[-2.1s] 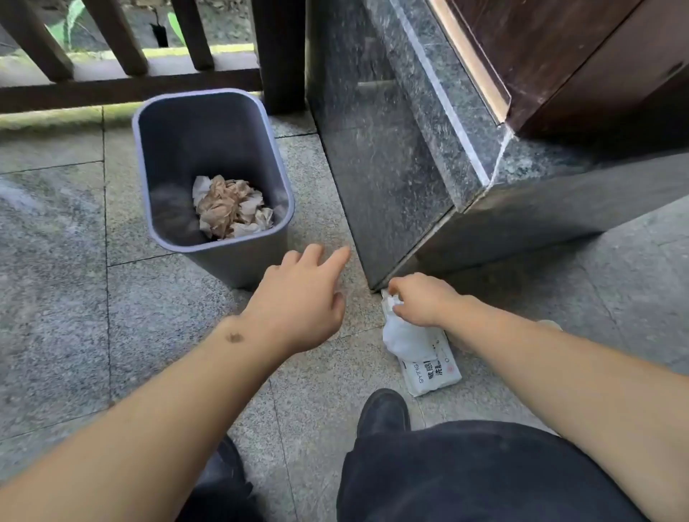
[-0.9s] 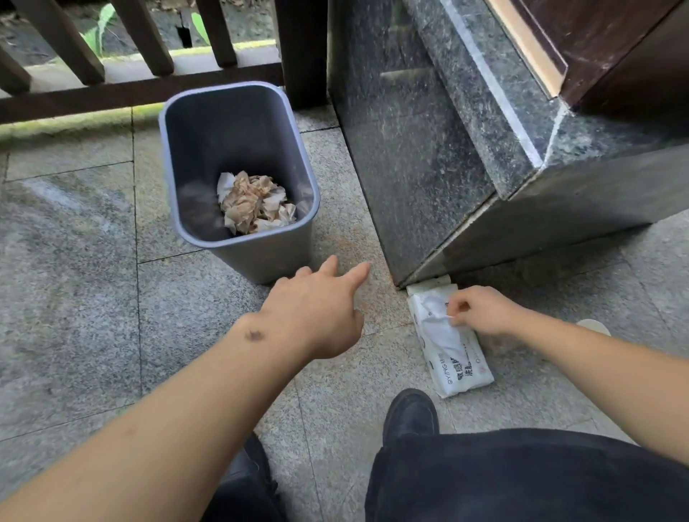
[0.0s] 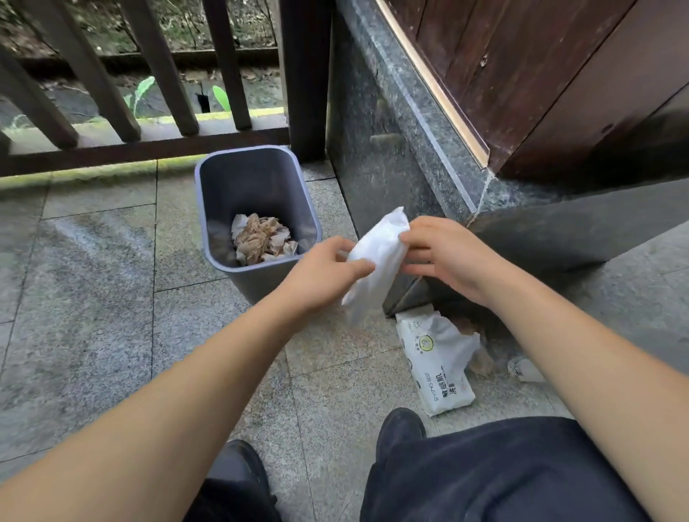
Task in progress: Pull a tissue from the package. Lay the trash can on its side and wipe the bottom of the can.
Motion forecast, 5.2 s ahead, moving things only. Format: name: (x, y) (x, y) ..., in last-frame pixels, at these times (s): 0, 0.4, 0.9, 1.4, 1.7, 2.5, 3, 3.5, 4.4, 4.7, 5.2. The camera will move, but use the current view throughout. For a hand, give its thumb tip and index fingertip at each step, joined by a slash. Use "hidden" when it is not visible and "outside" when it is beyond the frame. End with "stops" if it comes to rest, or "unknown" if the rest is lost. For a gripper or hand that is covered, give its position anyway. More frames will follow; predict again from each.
gray plastic trash can: (258, 220) (258, 220) (258, 220) (258, 220) (258, 220) (252, 216) (296, 315) (302, 340) (304, 335) (302, 348) (317, 351)
white tissue: (376, 262) (358, 256) (386, 221) (374, 240) (349, 265) (385, 258) (370, 256) (314, 293) (303, 308) (302, 351) (320, 348)
left hand: (374, 263)/(365, 257) (353, 233)/(348, 243) (392, 233)/(397, 239) (336, 200)/(346, 196) (295, 225)/(304, 220) (308, 250)/(338, 218) (261, 276)/(277, 232) (270, 258)/(246, 242) (273, 297)/(266, 269) (267, 337)/(272, 284) (273, 328)/(250, 289)
right hand: (397, 239)/(401, 243) (379, 237)/(371, 245) (389, 224)/(348, 237) (402, 185)/(341, 212) (359, 244)/(347, 245) (392, 243)/(379, 238) (374, 238)/(359, 236) (292, 308)/(280, 282) (277, 321)/(269, 295) (274, 386)/(276, 349) (299, 379)/(293, 347)

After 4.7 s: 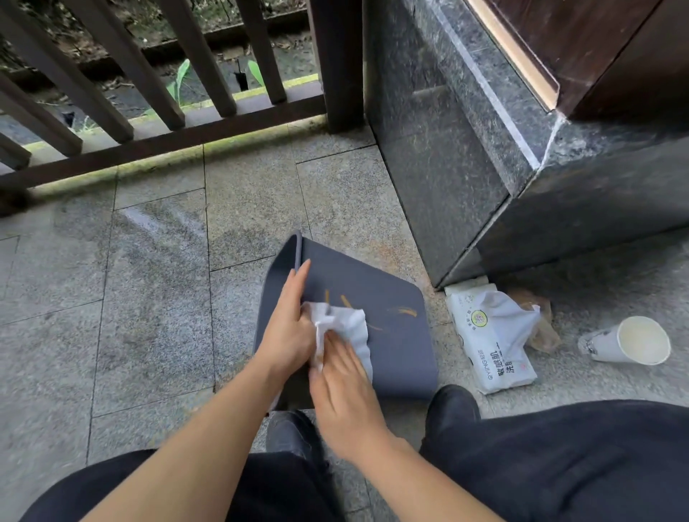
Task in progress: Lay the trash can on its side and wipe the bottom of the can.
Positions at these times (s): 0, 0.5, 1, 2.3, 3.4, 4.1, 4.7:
gray plastic trash can: (344, 325) (361, 330) (300, 327) (277, 314) stops
white tissue: (342, 330) (361, 328) (341, 324) (364, 339) (314, 291) (323, 293) (353, 344)
left hand: (307, 316)/(309, 263) (313, 307)/(288, 268) (299, 278)/(272, 239) (283, 272)/(293, 227) (285, 274)/(296, 243) (274, 269)/(273, 233) (269, 270)/(264, 238)
right hand: (315, 364)/(317, 328) (339, 359)/(334, 326) (326, 342)/(319, 310) (348, 348)/(345, 337) (297, 312)/(290, 287) (308, 308)/(304, 306) (332, 357)/(337, 338)

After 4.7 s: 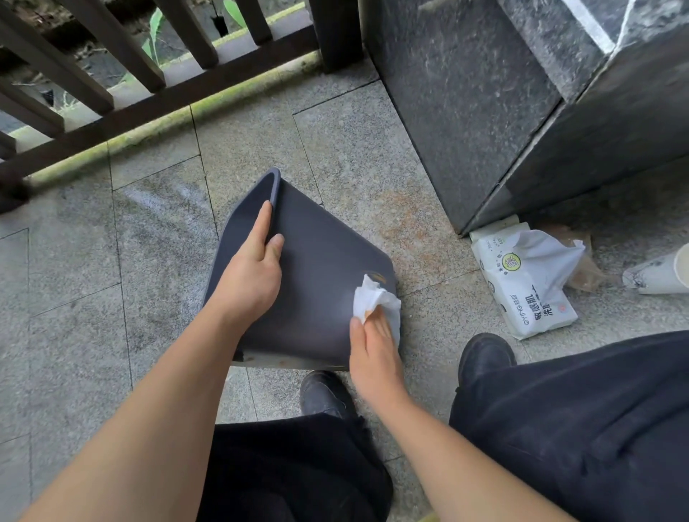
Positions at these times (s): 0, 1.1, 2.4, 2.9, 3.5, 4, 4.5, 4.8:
white tissue: (378, 303) (378, 269) (384, 307) (322, 262) (358, 235) (358, 293) (308, 252) (346, 236)
left hand: (277, 233)/(267, 198) (274, 230)/(262, 196) (273, 237)/(262, 202) (289, 231)/(275, 198) (271, 240)/(256, 207) (271, 236)/(260, 201) (270, 234)/(259, 203) (254, 239)/(241, 211)
right hand: (357, 318)/(360, 299) (378, 285)/(380, 274) (367, 326)/(377, 311) (300, 293)/(288, 268) (351, 241)/(353, 228) (340, 312)/(339, 293) (289, 285)/(280, 254) (341, 252)/(337, 237)

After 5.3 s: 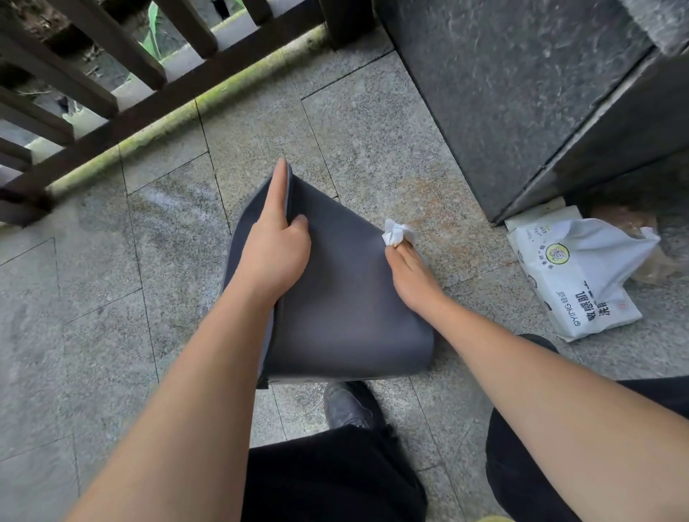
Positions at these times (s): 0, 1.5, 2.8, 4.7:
gray plastic trash can: (326, 285) (364, 248) (367, 290) (351, 293)
white tissue: (397, 234) (444, 225) (377, 294) (415, 253)
left hand: (298, 217)/(282, 158) (342, 237)/(331, 129) (289, 225)/(258, 185) (345, 241)/(327, 173)
right hand: (389, 246)/(389, 229) (421, 241)/(418, 216) (352, 340)/(344, 305) (396, 285)/(384, 259)

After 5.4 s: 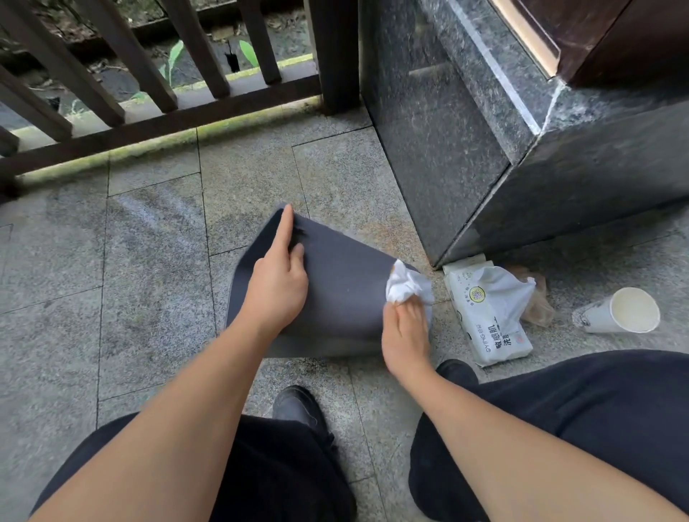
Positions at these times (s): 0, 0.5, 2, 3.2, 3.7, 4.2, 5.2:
gray plastic trash can: (323, 291) (323, 286) (329, 301) (346, 329) (339, 306) (341, 272) (327, 282)
white tissue: (408, 287) (342, 263) (401, 271) (347, 288) (345, 281) (355, 276) (360, 266)
left hand: (297, 243)/(287, 201) (306, 232)/(291, 199) (299, 217)/(269, 195) (304, 231)/(307, 241) (290, 232)/(295, 217) (336, 243)/(338, 207) (304, 242)/(313, 217)
right hand: (391, 304)/(385, 303) (312, 292)/(308, 266) (399, 284)/(388, 274) (318, 314)/(312, 284) (321, 316)/(314, 284) (335, 309)/(328, 280) (351, 277)/(340, 277)

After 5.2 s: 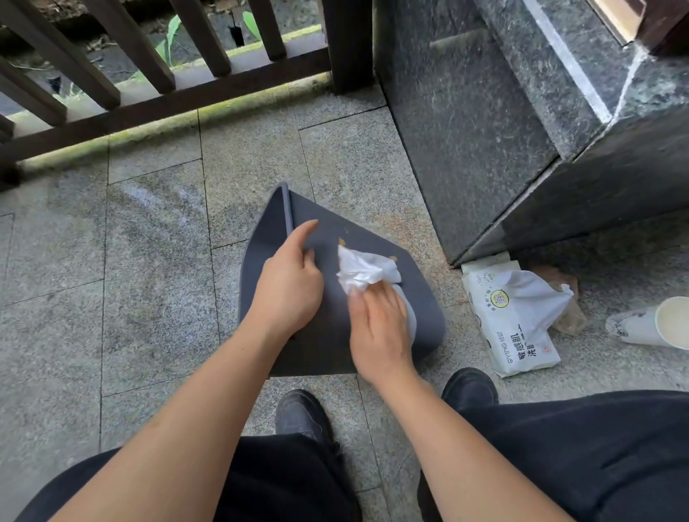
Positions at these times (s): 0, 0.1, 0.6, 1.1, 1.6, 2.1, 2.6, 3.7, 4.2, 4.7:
white tissue: (369, 274) (390, 281) (378, 279) (417, 280) (353, 220) (416, 271) (368, 273) (359, 247) (416, 262) (385, 309)
left hand: (306, 247)/(316, 217) (297, 249)/(308, 218) (308, 257)/(327, 215) (313, 262)/(339, 217) (319, 271)/(348, 214) (300, 268)/(323, 218) (348, 266)/(350, 217) (324, 261)/(338, 204) (320, 251)/(324, 205) (324, 245)/(331, 205)
right hand: (359, 288)/(347, 285) (379, 292)/(367, 288) (361, 288)/(350, 284) (408, 290)/(400, 290) (335, 245)/(321, 246) (399, 268)/(392, 272) (339, 290)/(331, 259) (346, 266)/(333, 242) (404, 264)/(398, 270) (367, 315)/(359, 298)

